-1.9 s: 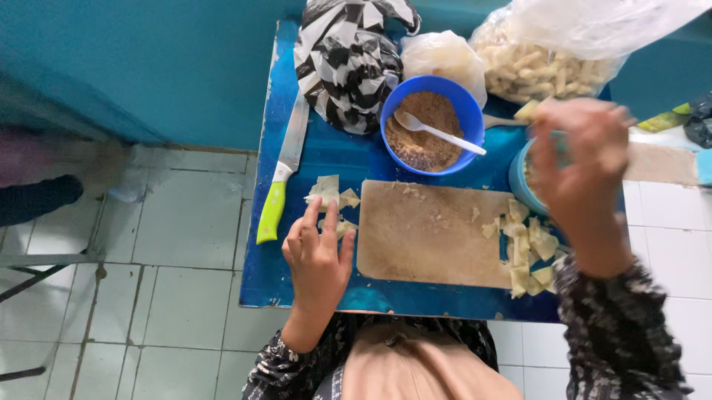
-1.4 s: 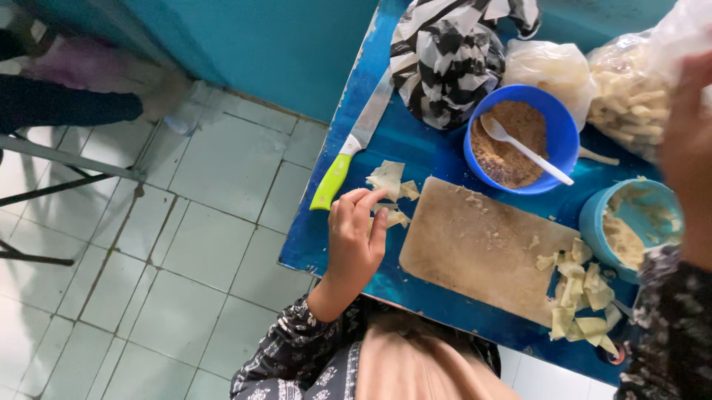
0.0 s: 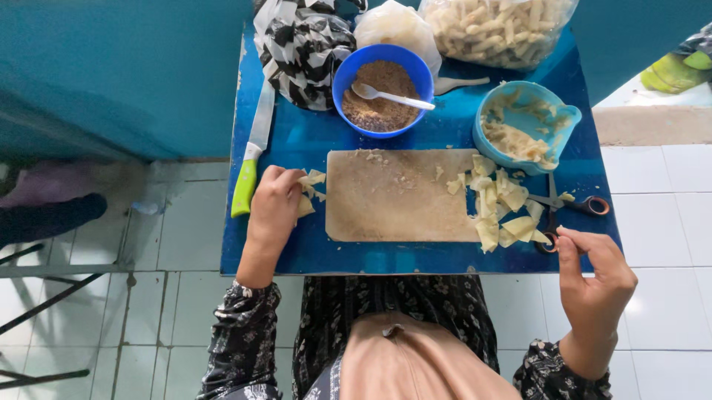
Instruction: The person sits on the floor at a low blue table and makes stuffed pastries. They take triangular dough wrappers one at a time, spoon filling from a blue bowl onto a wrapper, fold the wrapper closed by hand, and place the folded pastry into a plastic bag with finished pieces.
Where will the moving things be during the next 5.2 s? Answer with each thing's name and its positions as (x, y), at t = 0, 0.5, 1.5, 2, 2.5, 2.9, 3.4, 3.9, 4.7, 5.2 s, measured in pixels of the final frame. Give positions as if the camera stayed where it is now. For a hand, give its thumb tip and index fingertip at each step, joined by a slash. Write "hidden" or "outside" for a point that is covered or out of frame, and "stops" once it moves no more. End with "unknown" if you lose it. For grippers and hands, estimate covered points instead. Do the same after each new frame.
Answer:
black and white striped plastic bag: (305, 50) (305, 50) (305, 50) (305, 50) (305, 50) (305, 50) (305, 50) (299, 44) (292, 62) (328, 48)
bunch of dough scraps: (305, 196) (506, 189) hidden hidden hidden hidden hidden hidden hidden hidden
small dough scrap: (316, 177) (316, 177) (318, 198) hidden hidden hidden hidden hidden hidden hidden
left hand: (302, 180)/(307, 167) (491, 188)/(508, 162) (315, 198)/(314, 194) (478, 210)/(492, 194) (526, 191)/(525, 185) (528, 208)/(519, 202) (314, 9)/outside (242, 24)/(242, 17) (234, 70)/(240, 54) (225, 81)/(217, 57)
right hand: (564, 235)/(565, 236) (579, 268)/(578, 266) (556, 231)/(556, 224) (555, 172)/(545, 175) (563, 176)/(550, 181) (544, 182)/(551, 174) (476, 184)/(470, 156) (423, 148)/(435, 143) (312, 96)/(298, 97) (366, 57)/(368, 25)

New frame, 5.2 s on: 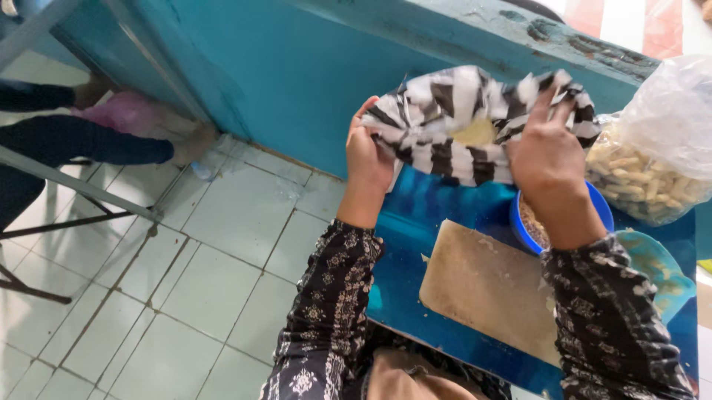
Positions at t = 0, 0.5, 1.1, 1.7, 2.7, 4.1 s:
black and white striped plastic bag: (473, 128) (457, 113) (458, 134) (473, 130) (502, 127) (469, 123)
stack of round dough wrappers: (475, 133) (458, 132) (439, 131) (477, 126) (551, 155) (490, 65)
left hand: (370, 116)/(374, 95) (422, 129)/(416, 119) (441, 151)/(429, 134) (411, 129)/(409, 124) (396, 26)/(403, 23) (446, 177)/(454, 152)
right hand: (506, 151)/(521, 127) (436, 133)/(434, 123) (436, 141)/(451, 113) (430, 144)/(442, 112) (563, 161)/(559, 137) (494, 106)/(514, 72)

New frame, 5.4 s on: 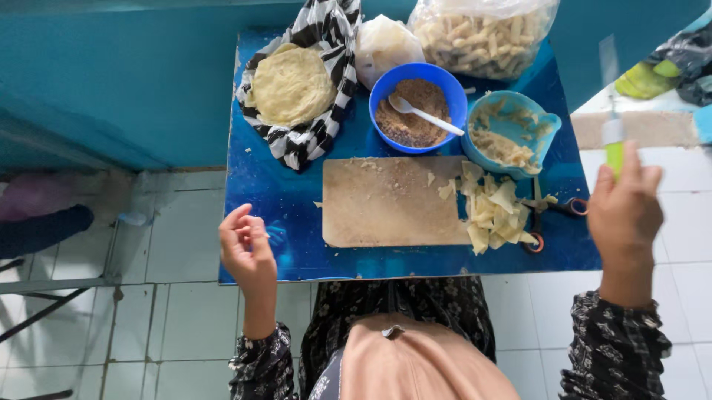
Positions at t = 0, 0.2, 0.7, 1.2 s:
knife with green handle: (612, 122) (558, 129) (552, 139) (552, 139)
left hand: (256, 220)/(245, 205) (289, 205)/(286, 196) (309, 112)/(300, 72) (308, 97)/(309, 68)
right hand: (600, 165)/(632, 139) (562, 166)/(573, 142) (569, 227)/(573, 215) (392, 199)/(382, 185)

